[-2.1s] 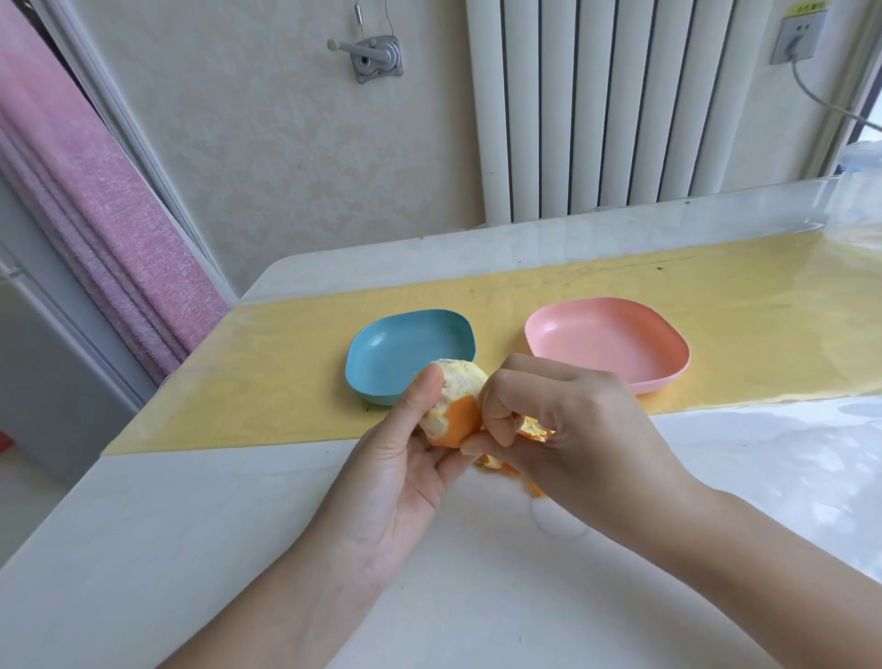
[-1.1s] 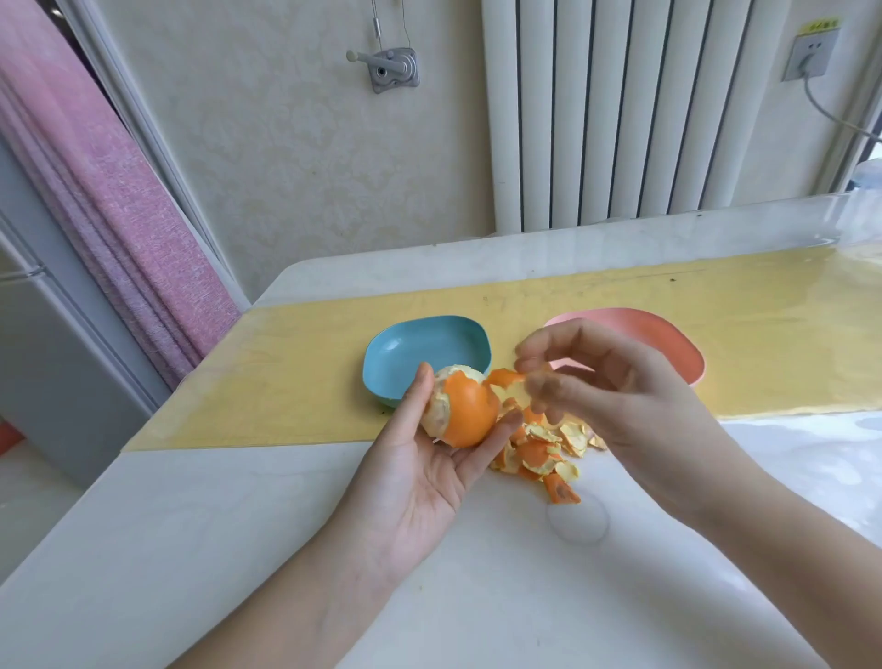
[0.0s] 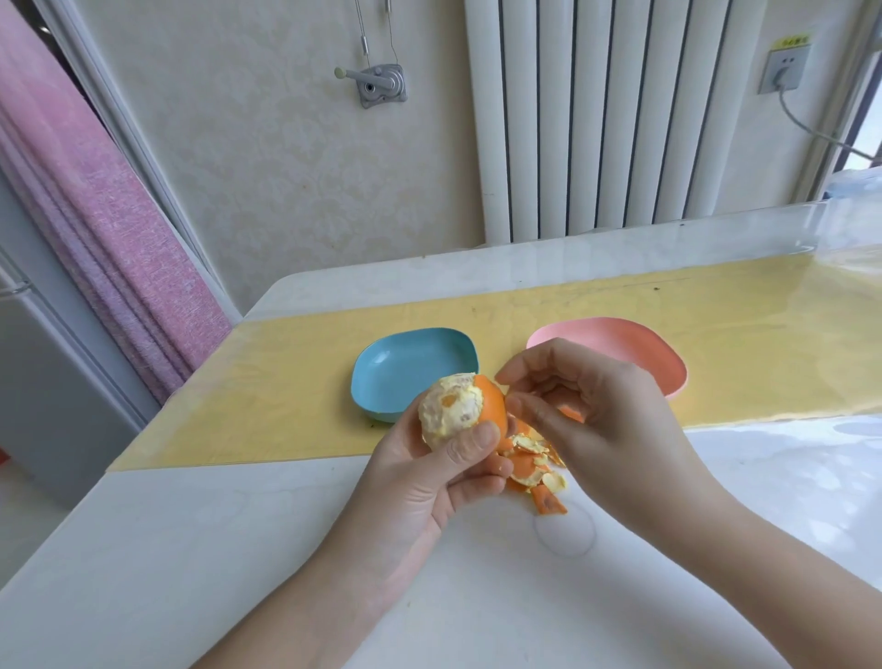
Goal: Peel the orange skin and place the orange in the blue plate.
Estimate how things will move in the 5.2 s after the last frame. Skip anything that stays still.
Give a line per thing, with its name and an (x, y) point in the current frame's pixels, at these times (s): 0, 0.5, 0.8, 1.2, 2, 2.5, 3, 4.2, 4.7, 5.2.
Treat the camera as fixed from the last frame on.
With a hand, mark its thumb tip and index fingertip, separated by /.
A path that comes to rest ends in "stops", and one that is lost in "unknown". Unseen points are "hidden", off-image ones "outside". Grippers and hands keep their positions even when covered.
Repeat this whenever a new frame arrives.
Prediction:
orange: (463, 414) (465, 420) (460, 411) (465, 423) (441, 408) (461, 419) (460, 403) (468, 407) (456, 403) (479, 422)
left hand: (519, 452)/(502, 403) (521, 468)/(482, 383) (509, 443)/(483, 387) (472, 383)/(507, 418) (484, 429)/(467, 388) (509, 464)/(475, 373) (512, 462)/(470, 354) (511, 452)/(488, 377) (505, 442)/(485, 380) (519, 440)/(507, 401)
right hand: (511, 399)/(498, 387) (506, 408)/(500, 391) (513, 402)/(485, 387) (542, 441)/(536, 437) (521, 421)/(521, 432) (469, 430)/(470, 359) (484, 434)/(536, 394) (488, 411)/(529, 406) (495, 411)/(525, 402) (512, 413)/(547, 422)

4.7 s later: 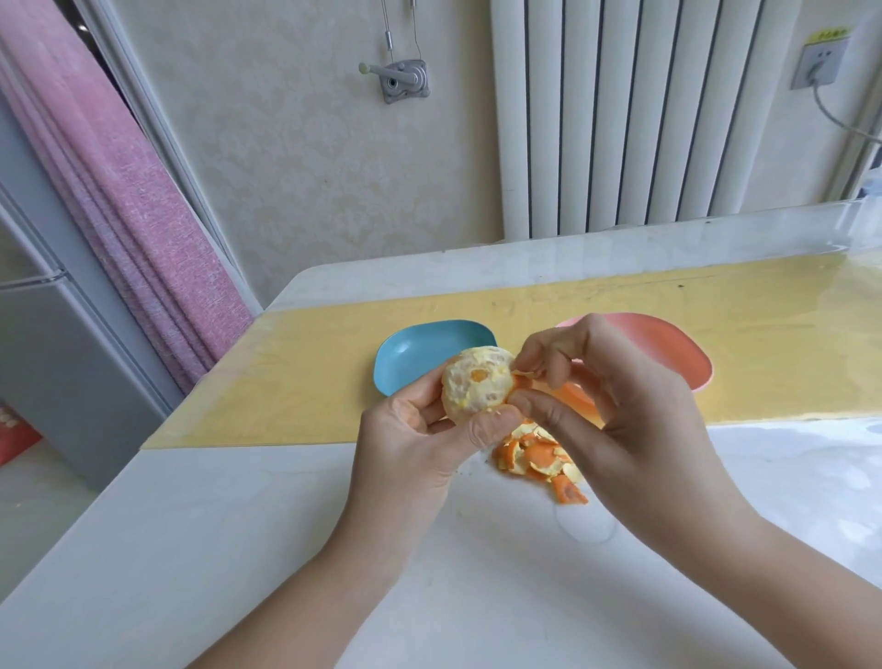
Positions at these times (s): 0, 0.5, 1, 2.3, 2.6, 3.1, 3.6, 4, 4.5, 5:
orange: (482, 388) (505, 407) (541, 409) (480, 403) (486, 429) (488, 434) (479, 423) (491, 439) (466, 407) (483, 407)
left hand: (530, 427)/(510, 367) (547, 423)/(532, 388) (545, 419)/(577, 398) (470, 355)/(511, 387) (494, 373)/(523, 434) (504, 372)/(524, 454) (475, 373)/(506, 422) (501, 388)/(530, 450) (445, 377)/(515, 415) (468, 375)/(522, 391)
right hand: (520, 397)/(552, 388) (537, 400)/(574, 408) (598, 331)/(593, 317) (496, 432)/(505, 407) (482, 468)/(534, 436) (477, 477)/(541, 454) (479, 454)/(514, 426) (502, 472)/(550, 458) (575, 359)/(609, 360) (536, 395)/(515, 388)

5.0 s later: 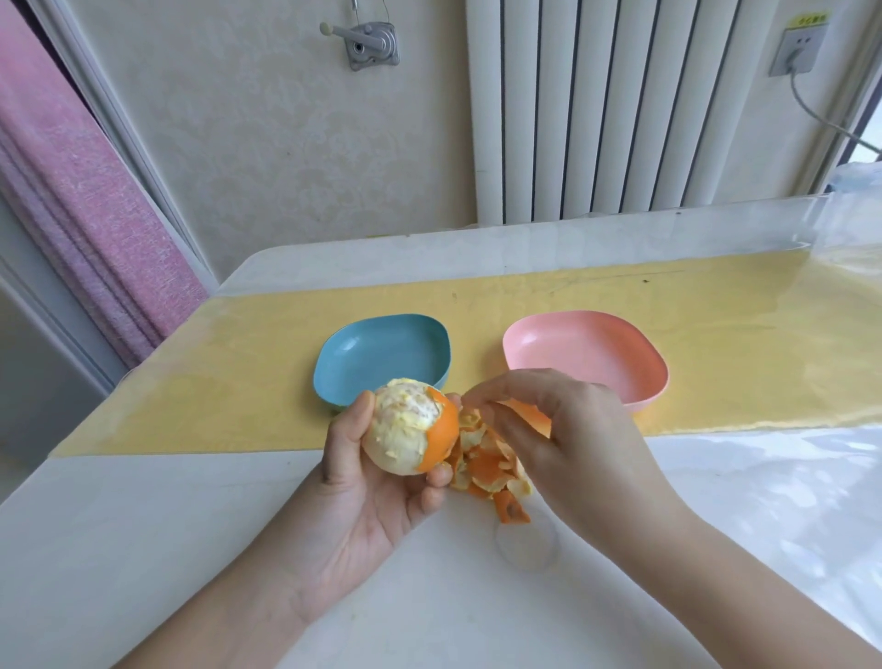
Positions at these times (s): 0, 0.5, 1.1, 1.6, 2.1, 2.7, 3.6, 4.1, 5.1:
orange: (409, 428) (424, 424) (420, 416) (413, 411) (411, 404) (412, 403) (450, 434) (403, 401) (419, 407)
left hand: (383, 398)/(461, 403) (413, 376)/(459, 412) (405, 376)/(449, 408) (400, 371)/(432, 394) (381, 367)/(441, 373) (387, 371)/(438, 368) (502, 491)/(467, 381) (403, 392)/(427, 382) (431, 420)/(446, 383)
right hand: (478, 407)/(453, 400) (444, 459)/(468, 414) (444, 445)/(446, 400) (435, 434)/(449, 421) (449, 401)/(462, 411) (460, 416)/(452, 407) (511, 444)/(503, 463) (482, 388)/(512, 457) (454, 412)/(490, 413)

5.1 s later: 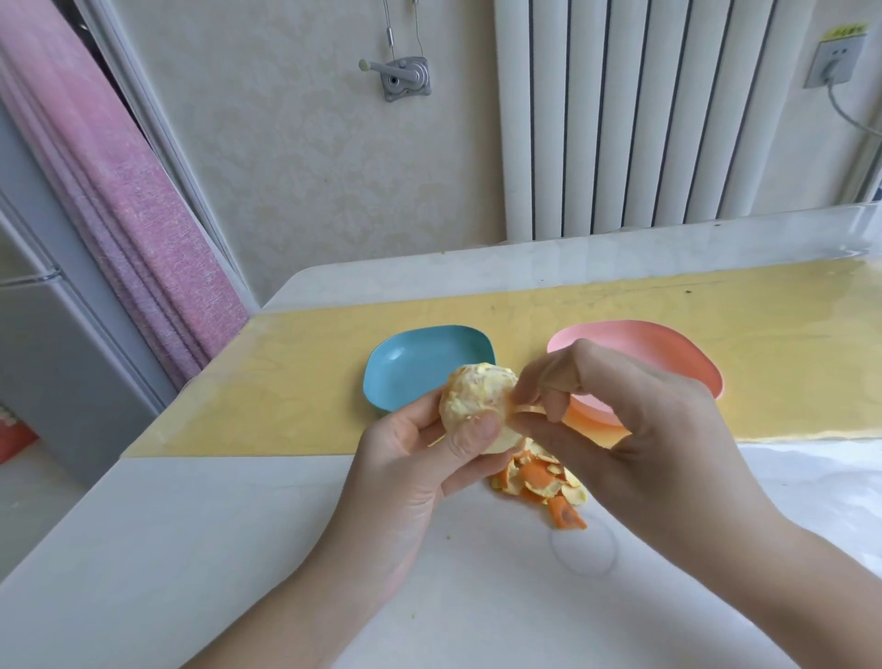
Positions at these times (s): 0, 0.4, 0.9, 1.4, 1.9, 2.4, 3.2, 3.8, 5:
orange: (482, 408) (490, 420) (487, 407) (495, 424) (484, 415) (491, 415) (453, 419) (459, 401) (474, 406)
left hand: (497, 421)/(504, 388) (509, 418)/(517, 399) (494, 401)/(518, 389) (505, 396)/(531, 415) (467, 385)/(526, 419) (475, 393)/(528, 406) (437, 375)/(505, 427) (477, 409)/(495, 382) (516, 463)/(465, 367)
right hand: (518, 414)/(557, 413) (523, 422)/(562, 426) (521, 407)/(504, 375) (532, 385)/(523, 392) (522, 403)/(516, 419) (502, 437)/(485, 357) (529, 400)/(518, 422) (518, 432)/(526, 428) (513, 410)/(521, 406)

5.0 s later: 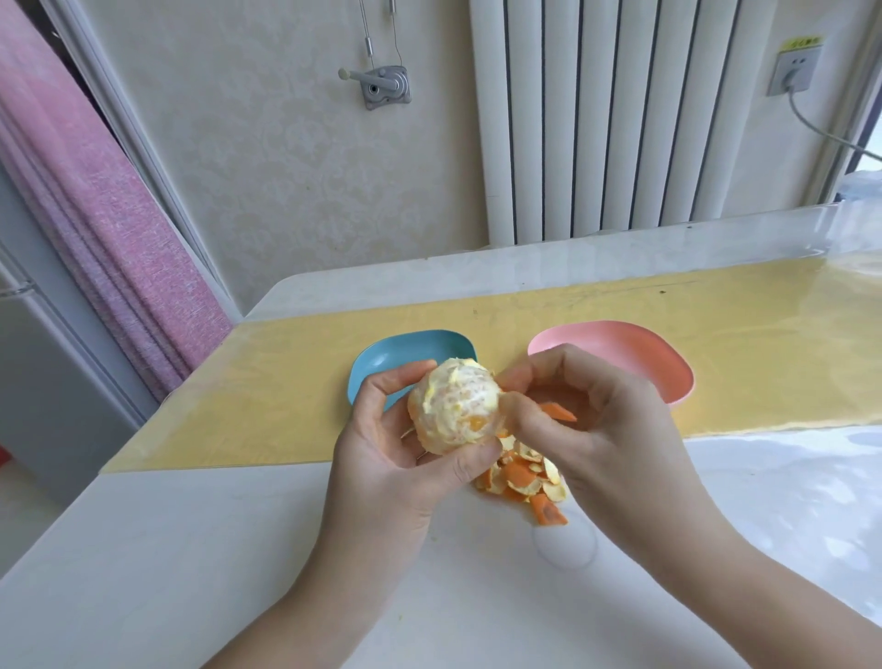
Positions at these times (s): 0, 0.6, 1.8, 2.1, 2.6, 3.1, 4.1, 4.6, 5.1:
left hand: (498, 461)/(447, 369) (518, 469)/(483, 362) (483, 467)/(472, 353) (483, 481)/(489, 369) (490, 484)/(489, 364) (493, 491)/(495, 364) (466, 420)/(495, 357) (486, 445)/(487, 370) (502, 466)/(490, 365)
right hand: (494, 410)/(501, 405) (506, 413)/(482, 383) (508, 415)/(485, 383) (511, 420)/(495, 411) (512, 409)/(501, 411) (516, 412)/(511, 422) (514, 390)/(510, 409) (480, 415)/(484, 392) (527, 380)/(535, 396)

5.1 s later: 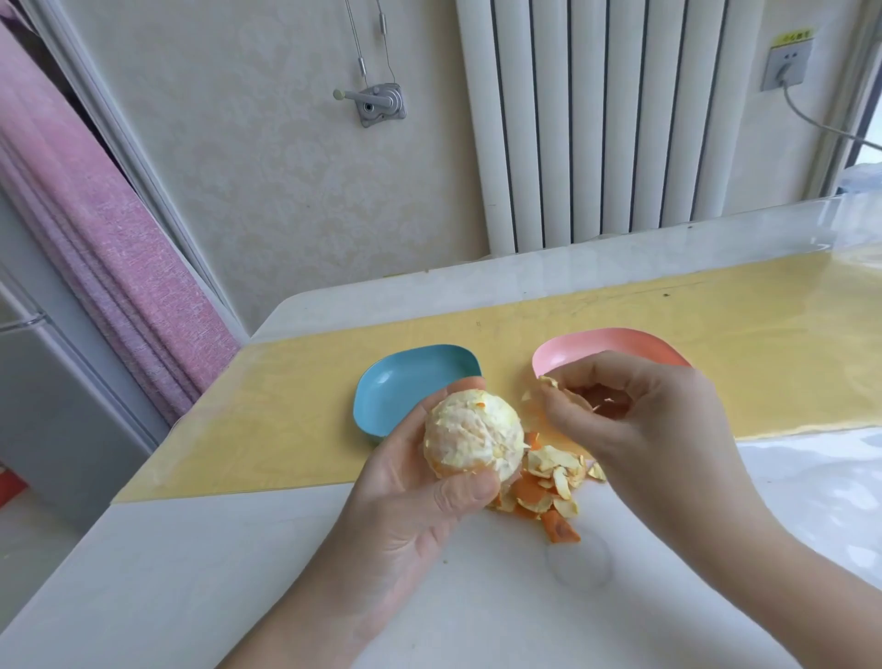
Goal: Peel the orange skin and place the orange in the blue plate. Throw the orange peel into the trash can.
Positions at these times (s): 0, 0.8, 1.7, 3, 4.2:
orange: (473, 437) (468, 435) (438, 417) (395, 400) (363, 431)
pile of orange peel: (547, 484) (547, 484) (547, 484) (535, 547) (523, 616)
left hand: (507, 491)/(492, 384) (503, 496)/(469, 398) (416, 376)/(502, 418) (414, 418)/(377, 351) (357, 623)/(374, 582)
right hand: (531, 397)/(539, 414) (511, 427)/(494, 414) (514, 432)/(543, 446) (542, 567)/(533, 432) (467, 599)/(518, 653)

